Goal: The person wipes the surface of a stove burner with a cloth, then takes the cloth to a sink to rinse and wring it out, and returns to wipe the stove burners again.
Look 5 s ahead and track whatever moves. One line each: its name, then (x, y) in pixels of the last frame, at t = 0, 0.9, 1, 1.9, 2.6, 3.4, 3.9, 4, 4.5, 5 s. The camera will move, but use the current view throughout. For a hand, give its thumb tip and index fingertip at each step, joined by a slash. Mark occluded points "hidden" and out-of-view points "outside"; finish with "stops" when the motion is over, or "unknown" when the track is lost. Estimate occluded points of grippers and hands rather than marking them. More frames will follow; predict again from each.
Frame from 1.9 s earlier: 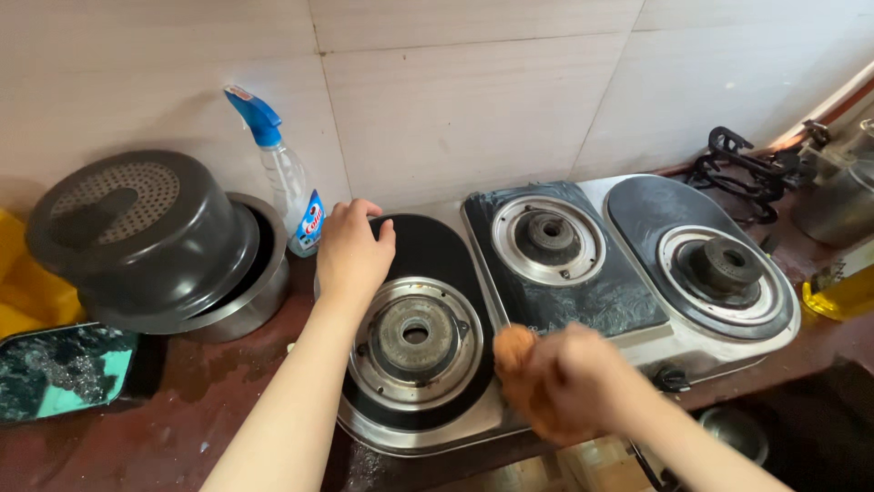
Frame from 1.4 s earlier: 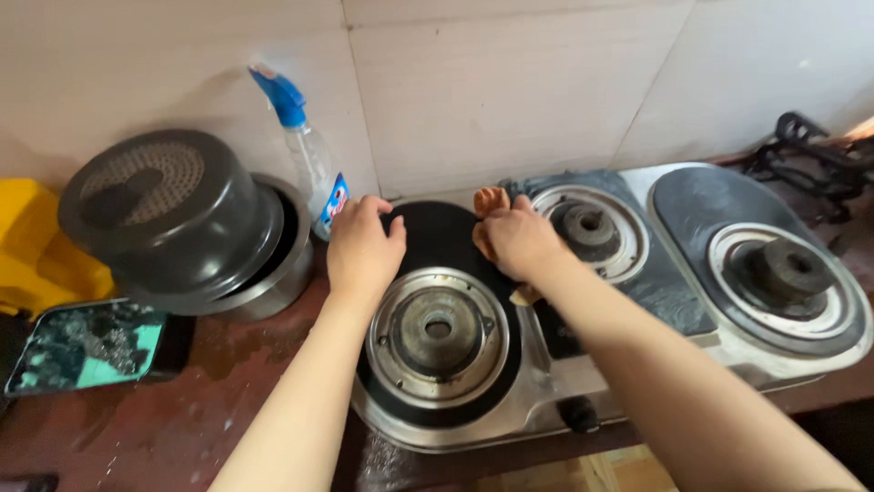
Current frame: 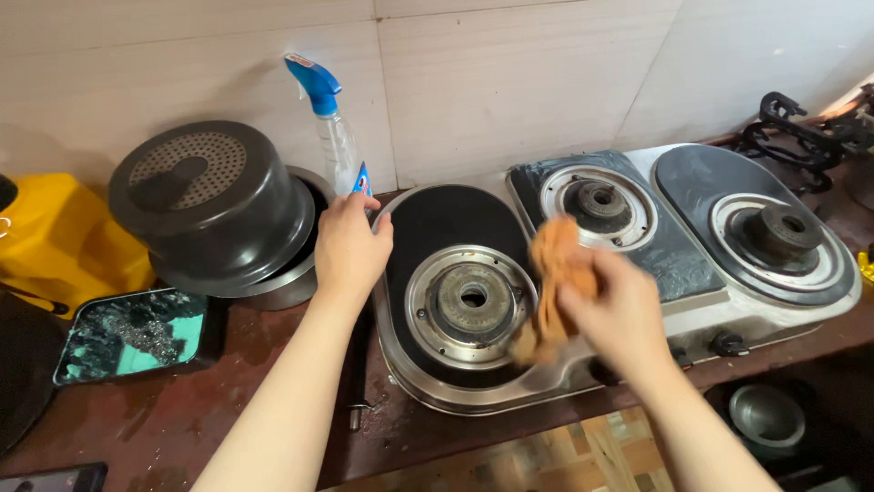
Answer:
orange cloth: (556, 273) (527, 330) (525, 331) (566, 285) (660, 265) (603, 264) (666, 239) (607, 243) (596, 269) (683, 239)
left hand: (385, 218)/(374, 211) (383, 223)/(373, 217) (387, 222)/(377, 217) (438, 212)/(428, 205) (511, 188)/(499, 182) (497, 243)/(498, 249) (498, 245)/(500, 243) (498, 244)/(499, 241) (500, 236)/(501, 234) (504, 239)/(504, 236)
right hand: (561, 295)/(559, 267) (519, 325)/(532, 331) (505, 339)/(513, 340) (574, 300)/(567, 285) (670, 272)/(674, 275) (623, 280)/(603, 272) (669, 259)/(660, 240) (616, 261)/(605, 244) (608, 284)/(583, 264) (694, 256)/(693, 243)

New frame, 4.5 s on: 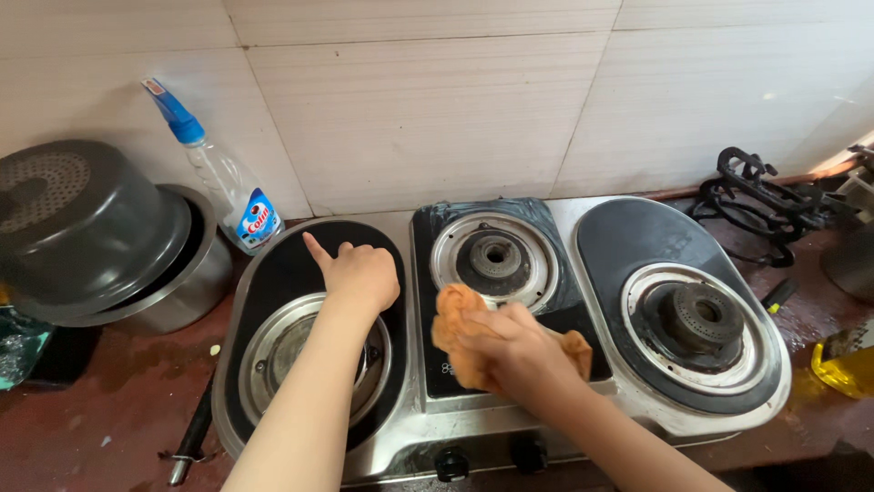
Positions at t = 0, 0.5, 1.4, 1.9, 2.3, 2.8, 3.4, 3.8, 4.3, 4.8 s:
orange cloth: (467, 335) (597, 305) (401, 228) (463, 204) (501, 201) (548, 222) (538, 307) (542, 327) (559, 300) (571, 267)
right hand: (477, 354)/(453, 327) (605, 325)/(608, 311) (412, 245)/(409, 242) (476, 219)/(467, 215) (519, 218)/(507, 214) (553, 248)/(548, 242) (539, 345)/(542, 333) (571, 325)/(543, 293) (582, 334)/(574, 322) (572, 288)/(570, 263)

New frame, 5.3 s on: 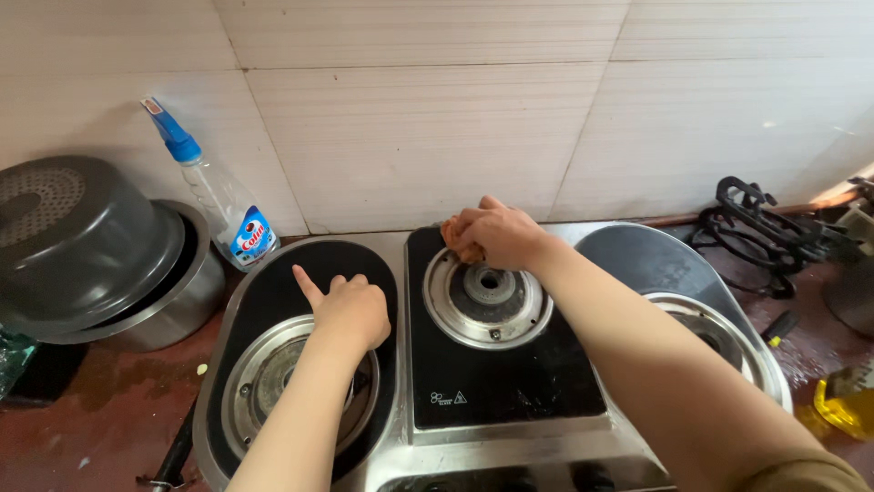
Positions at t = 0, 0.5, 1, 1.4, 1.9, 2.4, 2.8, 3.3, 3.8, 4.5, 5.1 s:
orange cloth: (462, 239) (516, 252) (508, 325) (456, 326) (441, 239) (457, 322) (464, 282) (405, 248) (422, 356) (419, 349) (589, 313)
left hand: (361, 320)/(373, 312) (361, 323)/(373, 316) (359, 324)/(374, 312) (357, 323)/(375, 309) (353, 325)/(372, 305) (355, 329)/(374, 308) (351, 336)/(371, 311) (351, 321)/(368, 307) (350, 315)/(366, 318) (352, 325)/(368, 308) (351, 323)/(364, 311)
right hand: (476, 259)/(458, 250) (527, 266)/(511, 261) (519, 340)/(520, 340) (466, 335)/(469, 334) (450, 246)/(456, 245) (488, 338)/(478, 330) (473, 288)/(466, 285) (402, 263)/(406, 261) (452, 374)/(425, 383) (432, 381)/(422, 383) (597, 341)/(583, 334)

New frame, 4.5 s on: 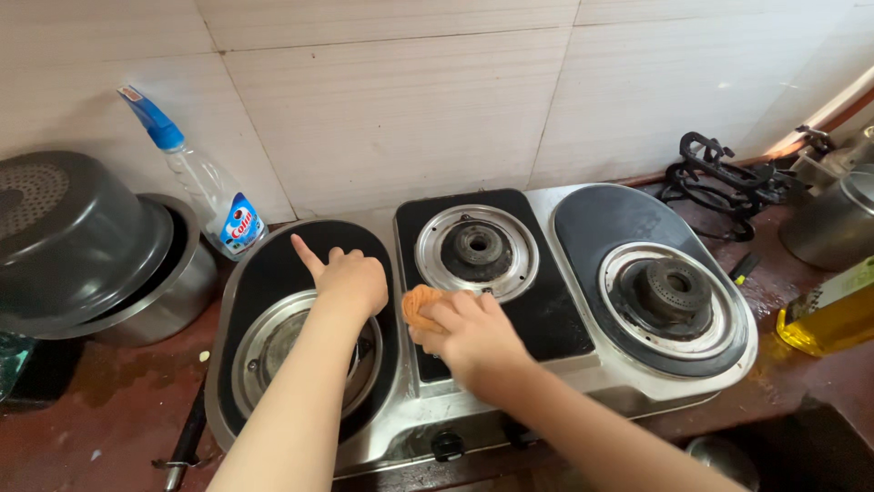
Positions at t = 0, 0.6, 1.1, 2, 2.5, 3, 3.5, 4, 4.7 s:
orange cloth: (423, 309) (577, 263) (528, 294) (536, 357) (480, 312) (485, 297) (401, 303) (379, 407) (495, 398)
left hand: (357, 293)/(369, 279) (356, 292)/(366, 283) (355, 290)/(366, 286) (356, 291)/(366, 279) (353, 289)/(363, 276) (346, 289)/(362, 276) (348, 289)/(362, 274) (318, 274)/(362, 247) (387, 267)/(404, 261)
right hand: (438, 337)/(429, 341) (586, 288)/(573, 283) (532, 325)/(521, 316) (564, 373)/(537, 359) (467, 349)/(470, 339) (483, 333)/(472, 319) (402, 338)/(401, 327) (372, 449)/(369, 455) (510, 421)/(501, 413)

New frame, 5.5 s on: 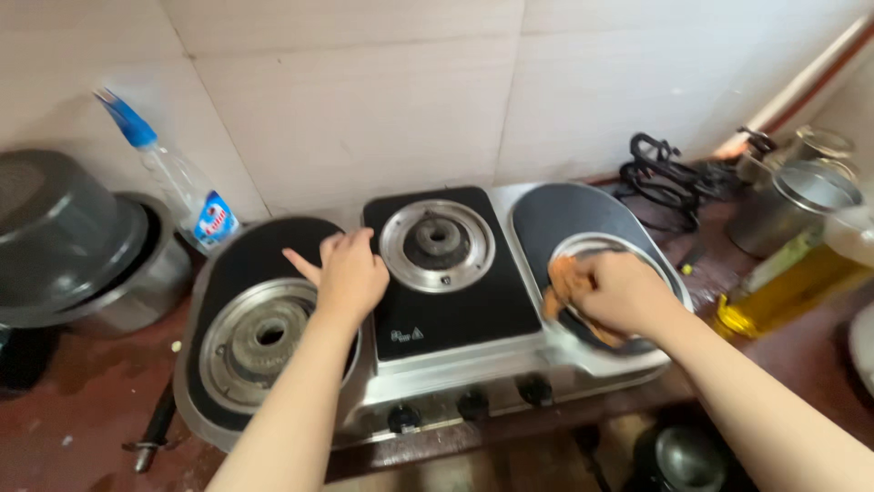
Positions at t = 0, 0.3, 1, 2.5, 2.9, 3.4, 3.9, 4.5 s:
orange cloth: (567, 287) (500, 202) (495, 228) (507, 300) (387, 364) (503, 357) (592, 365) (574, 191)
left hand: (372, 261)/(372, 237) (366, 272)/(357, 244) (364, 272)/(352, 247) (359, 270)/(346, 249) (342, 280)/(347, 268) (347, 279)/(346, 262) (357, 274)/(341, 253) (358, 271)/(349, 259)
right hand: (572, 293)/(574, 292) (510, 198)/(508, 185) (505, 238)/(504, 227) (525, 323)/(525, 324) (424, 397)/(394, 386) (520, 381)/(500, 381) (610, 383)/(604, 390) (581, 209)/(593, 197)

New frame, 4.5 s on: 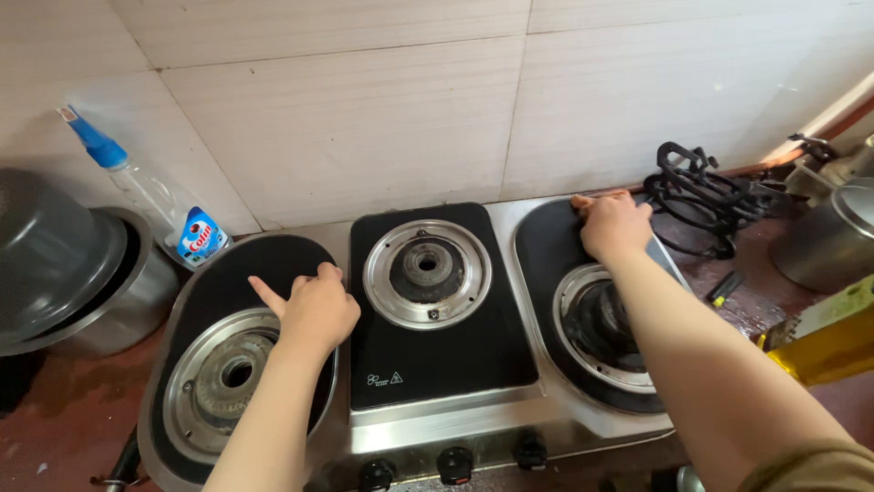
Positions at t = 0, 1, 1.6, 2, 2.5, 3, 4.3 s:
orange cloth: (587, 204) (544, 236) (508, 229) (530, 313) (416, 345) (535, 303) (261, 264)
clear spray bottle with blue nozzle: (158, 202) (158, 202) (158, 202) (158, 202) (158, 202) (158, 202) (131, 200)
left hand: (338, 297)/(332, 281) (347, 286)/(322, 270) (340, 287)/(319, 266) (335, 295)/(322, 276) (312, 286)/(301, 262) (289, 303)/(283, 283) (151, 203)/(93, 175)
right hand: (594, 224)/(609, 210) (579, 245)/(547, 237) (521, 245)/(508, 245) (546, 353)/(536, 342) (428, 376)/(413, 370) (539, 346)/(533, 332) (274, 290)/(262, 285)

